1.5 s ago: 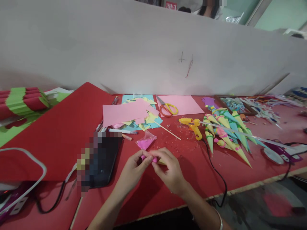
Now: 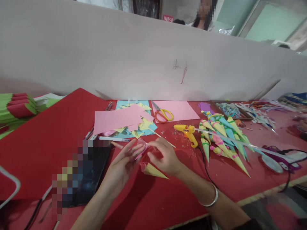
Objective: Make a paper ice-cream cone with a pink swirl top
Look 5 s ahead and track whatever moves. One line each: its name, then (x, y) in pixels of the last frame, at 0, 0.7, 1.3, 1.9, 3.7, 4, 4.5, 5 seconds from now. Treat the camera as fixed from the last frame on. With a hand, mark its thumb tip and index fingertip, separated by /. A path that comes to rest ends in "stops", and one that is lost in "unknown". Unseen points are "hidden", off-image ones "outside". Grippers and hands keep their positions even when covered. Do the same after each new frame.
clear bag of pink clay: (141, 151) (141, 150) (146, 148) (145, 150) (137, 146) stops
left hand: (136, 156)/(136, 141) (143, 146)/(142, 136) (149, 151)/(149, 140) (150, 155)/(150, 140) (140, 159)/(154, 143) (115, 155)/(140, 139) (122, 159)/(143, 139) unknown
right hand: (148, 153)/(144, 148) (154, 145)/(151, 143) (153, 144)/(150, 143) (153, 149)/(146, 146) (127, 184)/(129, 150) (119, 211)/(122, 165) (118, 229)/(121, 168) (116, 220)/(121, 165)

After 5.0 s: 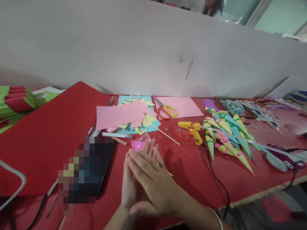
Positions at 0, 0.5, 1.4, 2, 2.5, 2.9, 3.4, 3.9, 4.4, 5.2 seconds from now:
yellow paper cone with pink swirl: (159, 169) (159, 169) (159, 169) (159, 169) (159, 169) (154, 177) (148, 155) (148, 151) (148, 153) (149, 155)
small pink clay ball: hidden hidden hidden (154, 160) (162, 148) (160, 165) (161, 154) (163, 144) (160, 145) (159, 148)
right hand: (124, 218)/(127, 163) (124, 206)/(129, 156) (126, 211)/(130, 161) (155, 163)/(149, 159) (164, 148)/(158, 149) (160, 167)/(154, 170) (160, 148)/(156, 152) (162, 143)/(159, 140) (161, 147)/(159, 143) (161, 150)/(158, 146)

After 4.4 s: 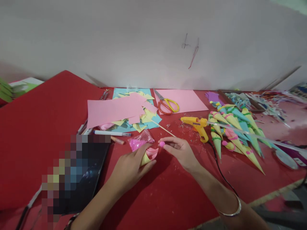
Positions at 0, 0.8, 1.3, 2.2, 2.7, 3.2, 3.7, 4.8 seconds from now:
small pink clay ball: (162, 144) (161, 147) (160, 149) (159, 149) (160, 149) (161, 153) (160, 150) (161, 153)
left hand: (153, 159)/(152, 145) (152, 160)/(151, 146) (152, 160)/(150, 147) (152, 159)/(150, 148) (152, 159)/(150, 147) (156, 163)/(155, 152) (155, 162)/(155, 151) (156, 165)/(157, 156)
right hand: (162, 147)/(160, 141) (163, 150)/(160, 145) (161, 151)/(158, 148) (161, 150)/(158, 147) (164, 147)/(158, 140) (162, 154)/(157, 151) (164, 155)/(158, 147) (163, 156)/(160, 151)

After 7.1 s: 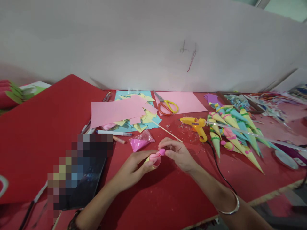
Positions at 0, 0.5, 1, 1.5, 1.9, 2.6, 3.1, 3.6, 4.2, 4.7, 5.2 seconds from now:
yellow paper cone with pink swirl: (152, 160) (151, 162) (152, 162) (152, 161) (152, 159) (150, 156) (150, 156) (150, 155) (151, 154) (151, 157) (150, 184)
small pink clay ball: (162, 152) (161, 154) (161, 154) (160, 153) (160, 151) (162, 149) (161, 148) (161, 147) (162, 146) (162, 149) (166, 185)
left hand: (156, 160)/(157, 166) (150, 155)/(159, 154) (150, 153)/(161, 152) (150, 154)/(161, 152) (151, 154)/(161, 153) (154, 158)/(158, 149) (154, 159)/(156, 149) (151, 158)/(154, 148) (151, 158)/(154, 143) (153, 160)/(154, 149) (140, 146)/(138, 132)
right hand: (164, 154)/(160, 148) (163, 155)/(161, 152) (162, 155)/(160, 152) (163, 154)/(160, 150) (162, 154)/(159, 147) (162, 152)/(159, 147) (162, 150)/(159, 147) (162, 149)/(160, 146) (163, 147)/(161, 144) (167, 138)/(162, 140) (165, 142)/(161, 143)

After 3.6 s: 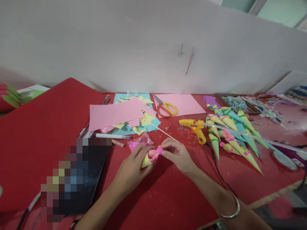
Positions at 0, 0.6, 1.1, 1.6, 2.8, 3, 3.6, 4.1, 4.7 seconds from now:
yellow paper cone with pink swirl: (149, 158) (150, 158) (150, 161) (150, 191) stops
small pink clay ball: (160, 151) (161, 149) (161, 152) (166, 190) stops
clear bag of pink clay: (140, 142) (140, 142) (140, 142) (140, 142) (148, 145) (148, 147) (147, 156) (148, 162) (147, 164)
left hand: (150, 161)/(153, 151) (150, 161)/(154, 146) (153, 164)/(154, 152) (139, 149)/(137, 135) (143, 150)/(144, 137) (144, 151)/(145, 137) (148, 157)/(147, 140) (154, 165)/(151, 148) (153, 168)/(151, 152)
right hand: (161, 152)/(159, 149) (162, 151)/(160, 147) (166, 141)/(162, 143) (164, 145)/(161, 146) (160, 152)/(157, 141) (160, 150)/(160, 149) (157, 164)/(148, 154) (159, 166)/(149, 162) (161, 163)/(155, 170)

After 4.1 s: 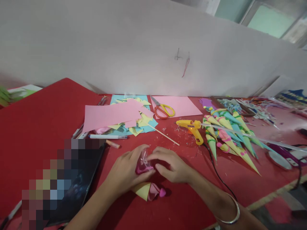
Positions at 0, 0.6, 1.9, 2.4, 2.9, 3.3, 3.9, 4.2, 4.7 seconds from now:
clear bag of pink clay: (143, 162) (143, 164) (145, 164) (147, 164) (147, 164) (147, 163) (146, 164) (147, 164) (148, 148)
left hand: (150, 166)/(148, 149) (149, 170)/(148, 153) (153, 171)/(149, 152) (154, 173)/(150, 151) (153, 173)/(150, 150) (154, 174)/(150, 150) (152, 171)/(150, 149) (151, 172)/(153, 147) (144, 156)/(137, 133)
right hand: (156, 167)/(145, 163) (157, 164)/(151, 171) (156, 172)/(143, 173) (153, 177)/(141, 172) (152, 178)/(142, 177) (152, 176)/(141, 175) (152, 178)/(142, 176) (152, 178)/(142, 175) (157, 154)/(151, 157)

